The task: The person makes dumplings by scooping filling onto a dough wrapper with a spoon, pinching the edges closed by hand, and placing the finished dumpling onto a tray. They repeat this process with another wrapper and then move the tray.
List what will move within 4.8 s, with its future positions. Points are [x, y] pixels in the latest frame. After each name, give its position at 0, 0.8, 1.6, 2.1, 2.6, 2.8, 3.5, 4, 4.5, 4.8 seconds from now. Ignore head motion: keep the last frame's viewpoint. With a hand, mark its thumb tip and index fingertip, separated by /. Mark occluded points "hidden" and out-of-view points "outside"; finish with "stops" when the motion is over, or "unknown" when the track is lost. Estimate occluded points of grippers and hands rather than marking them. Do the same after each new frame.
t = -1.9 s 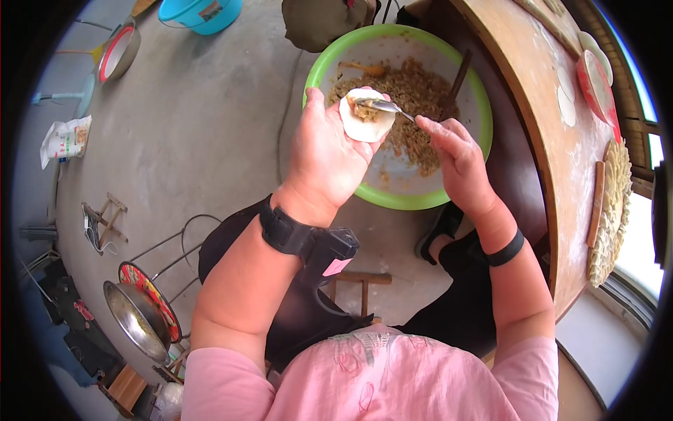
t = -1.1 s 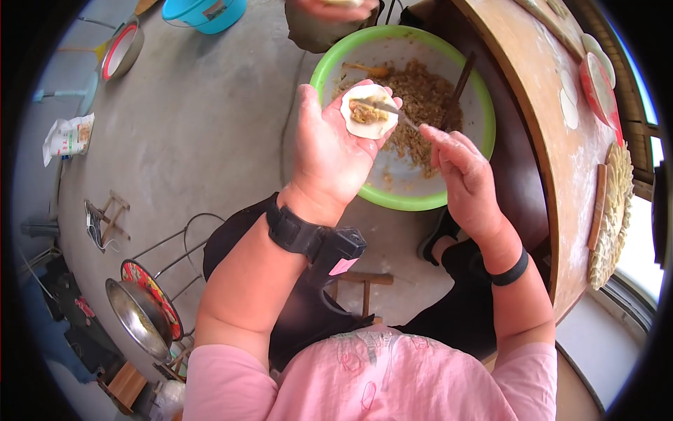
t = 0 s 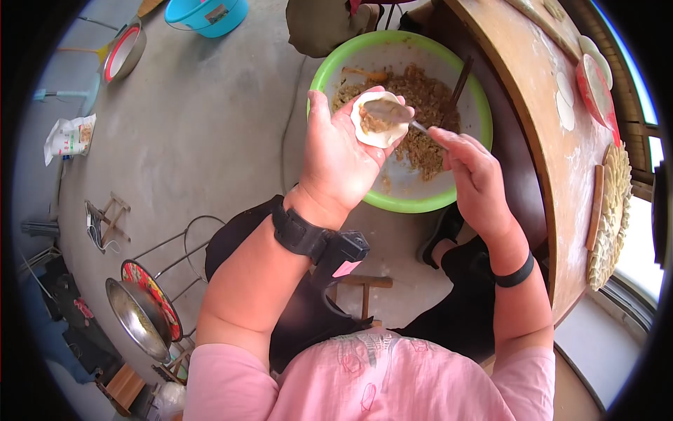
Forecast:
metal spoon: [408, 120] [426, 99] hidden hidden hidden hidden hidden hidden hidden hidden
white dumpling wrapper: [380, 119] [375, 119] [386, 119] [399, 124] [415, 138] [415, 143] [419, 146] [406, 130] stops
left hand: [313, 88]/[386, 87] [312, 90]/[378, 90] [343, 93]/[398, 91] [381, 110]/[410, 108] [411, 128]/[427, 120] [439, 157]/[428, 119] [442, 154]/[431, 143] [380, 109]/[420, 127] [387, 114]/[419, 126] [386, 111]/[420, 123]
right hand: [452, 157]/[432, 131] [465, 146]/[452, 120] [402, 156]/[395, 148] [414, 129]/[409, 113] [427, 134]/[428, 129] [434, 138]/[437, 133] [437, 139]/[437, 139] [446, 119]/[430, 129] [426, 133]/[419, 143] [423, 132]/[416, 142]

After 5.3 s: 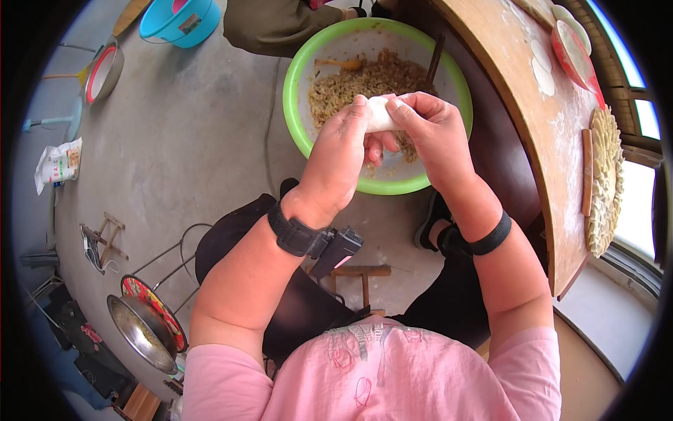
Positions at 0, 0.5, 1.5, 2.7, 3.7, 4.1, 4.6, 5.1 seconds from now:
white dumpling wrapper: [380, 114] [381, 110] [390, 129] [394, 157] [386, 134] [395, 134] [396, 140] [394, 129]
left hand: [359, 98]/[395, 106] [356, 93]/[395, 98] [384, 103]/[408, 129] [390, 134]/[411, 146] [321, 84]/[400, 108] [332, 80]/[404, 118] [338, 86]/[411, 123] [333, 87]/[408, 113]
right hand: [392, 102]/[385, 109] [404, 85]/[370, 117] [396, 100]/[375, 141] [397, 134]/[380, 152] [406, 120]/[395, 116] [401, 118]/[400, 124] [399, 128]/[393, 117] [407, 107]/[402, 103]

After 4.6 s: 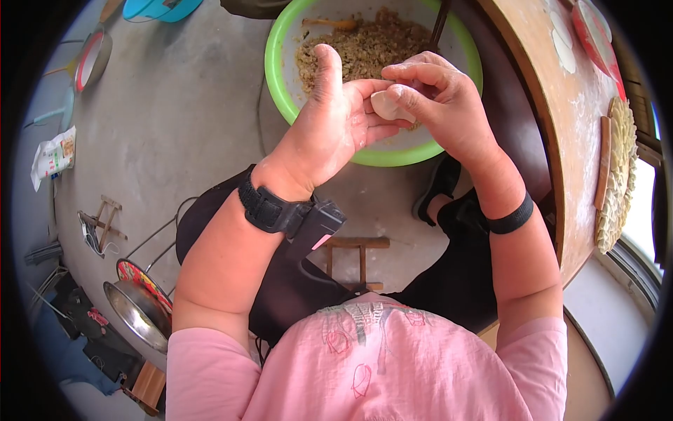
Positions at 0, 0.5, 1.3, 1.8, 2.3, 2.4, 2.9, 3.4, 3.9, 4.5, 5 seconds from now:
white dumpling wrapper: [390, 105] [387, 92] [394, 97] [400, 118] [398, 108] [401, 99] [389, 105] [566, 102] [568, 102] [616, 136] [640, 238]
left hand: [314, 41]/[409, 86] [309, 43]/[406, 73] [377, 66]/[411, 86] [390, 79]/[424, 96] [353, 53]/[424, 78] [320, 40]/[415, 64] [321, 45]/[409, 65] [367, 59]/[424, 95] [400, 65]/[442, 106] [450, 83]/[474, 124] [497, 105]/[502, 139]
right hand: [393, 91]/[387, 78] [404, 66]/[399, 62] [402, 75]/[375, 100] [405, 89]/[384, 110] [419, 80]/[378, 100] [428, 72]/[384, 97] [400, 99]/[400, 94] [579, 100]/[566, 105] [579, 102]/[571, 101] [621, 135]/[614, 128] [642, 233]/[639, 230]

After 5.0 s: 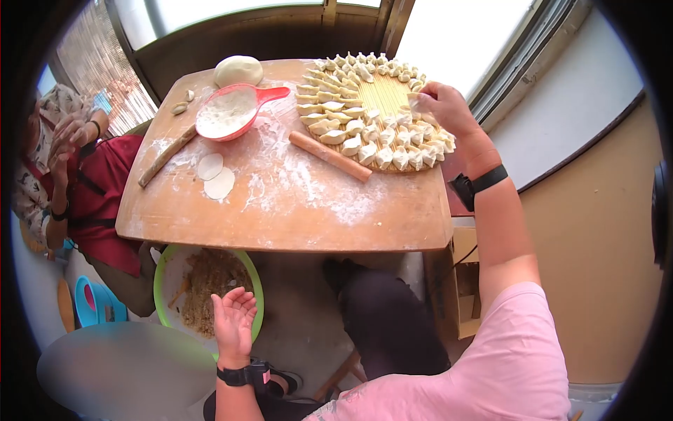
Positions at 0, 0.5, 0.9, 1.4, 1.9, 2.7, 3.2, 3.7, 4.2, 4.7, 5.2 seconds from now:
white dumpling wrapper: [420, 103] [410, 100] [408, 102] [408, 111] stops
left hand: [211, 294]/[240, 291] [226, 279]/[252, 279] [229, 279]/[255, 280] [226, 282]/[252, 283] stops
right hand: [418, 96]/[419, 98] [413, 98]/[413, 94] [413, 99]/[410, 97] [426, 127]/[428, 126] [422, 95]/[419, 90] [434, 117]/[433, 116] [436, 112]/[435, 111] [430, 117]/[431, 115] [418, 131]/[417, 129] [431, 125]/[433, 125] [414, 105]/[414, 99]

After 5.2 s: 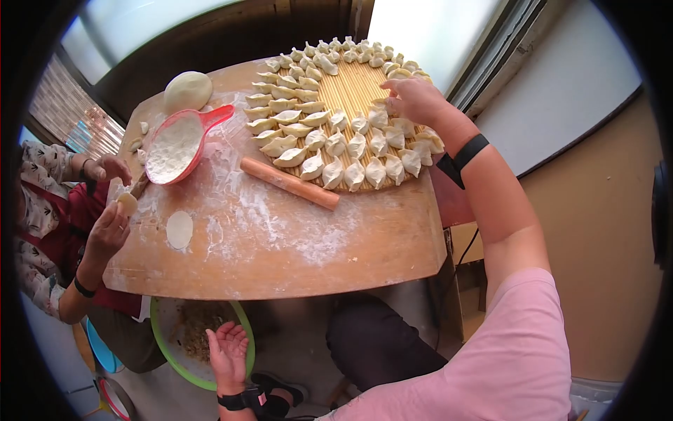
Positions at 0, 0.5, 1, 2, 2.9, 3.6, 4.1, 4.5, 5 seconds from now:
metal spoon: hidden hidden [220, 316] [220, 316] [214, 319] [224, 336] [229, 330] [225, 341] [238, 348]
white dumpling wrapper: [180, 229] [180, 229] [180, 229] [172, 229] [187, 382] [191, 376] stops
left hand: [205, 329]/[229, 324] [200, 334]/[224, 327] [202, 353]/[223, 347] unknown
right hand: [389, 98]/[389, 90] [382, 97]/[382, 85] [254, 300]/[237, 286] [180, 237]/[183, 232] [220, 322]/[213, 323] [228, 336]/[223, 337] [235, 332]/[232, 331] [228, 341]/[226, 343] [241, 346]/[238, 348]

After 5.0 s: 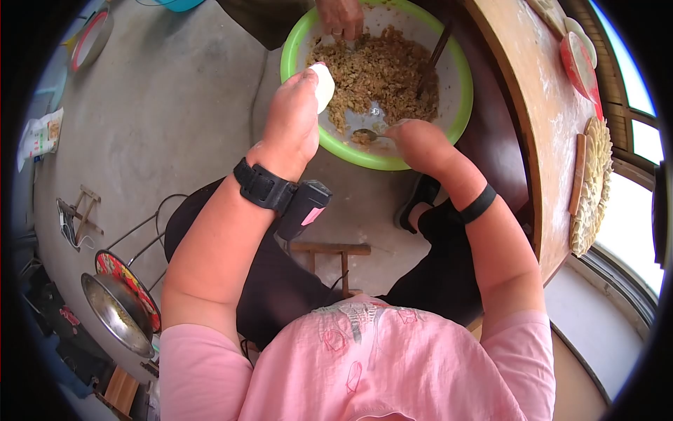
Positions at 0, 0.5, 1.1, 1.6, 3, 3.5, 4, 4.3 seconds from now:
metal spoon: [379, 135] [360, 113] [361, 86] [355, 88] [408, 86] hidden hidden hidden
white dumpling wrapper: [323, 87] [295, 76] [333, 81] [319, 75] [345, 72] [374, 86] [383, 92] [387, 107]
left hand: [310, 70]/[324, 66] [284, 65]/[298, 58] [288, 57]/[338, 56] [264, 60]/[329, 52] [299, 45]/[356, 45] [361, 71]/[391, 71] [402, 90]/[404, 66] [422, 120]/[407, 81]
right hand: [404, 144]/[388, 137] [388, 126]/[371, 118] [395, 115]/[370, 93] [402, 115]/[369, 94] [416, 95]/[408, 79] [388, 98]/[386, 85] [402, 91]/[407, 82] [404, 100]/[409, 93]

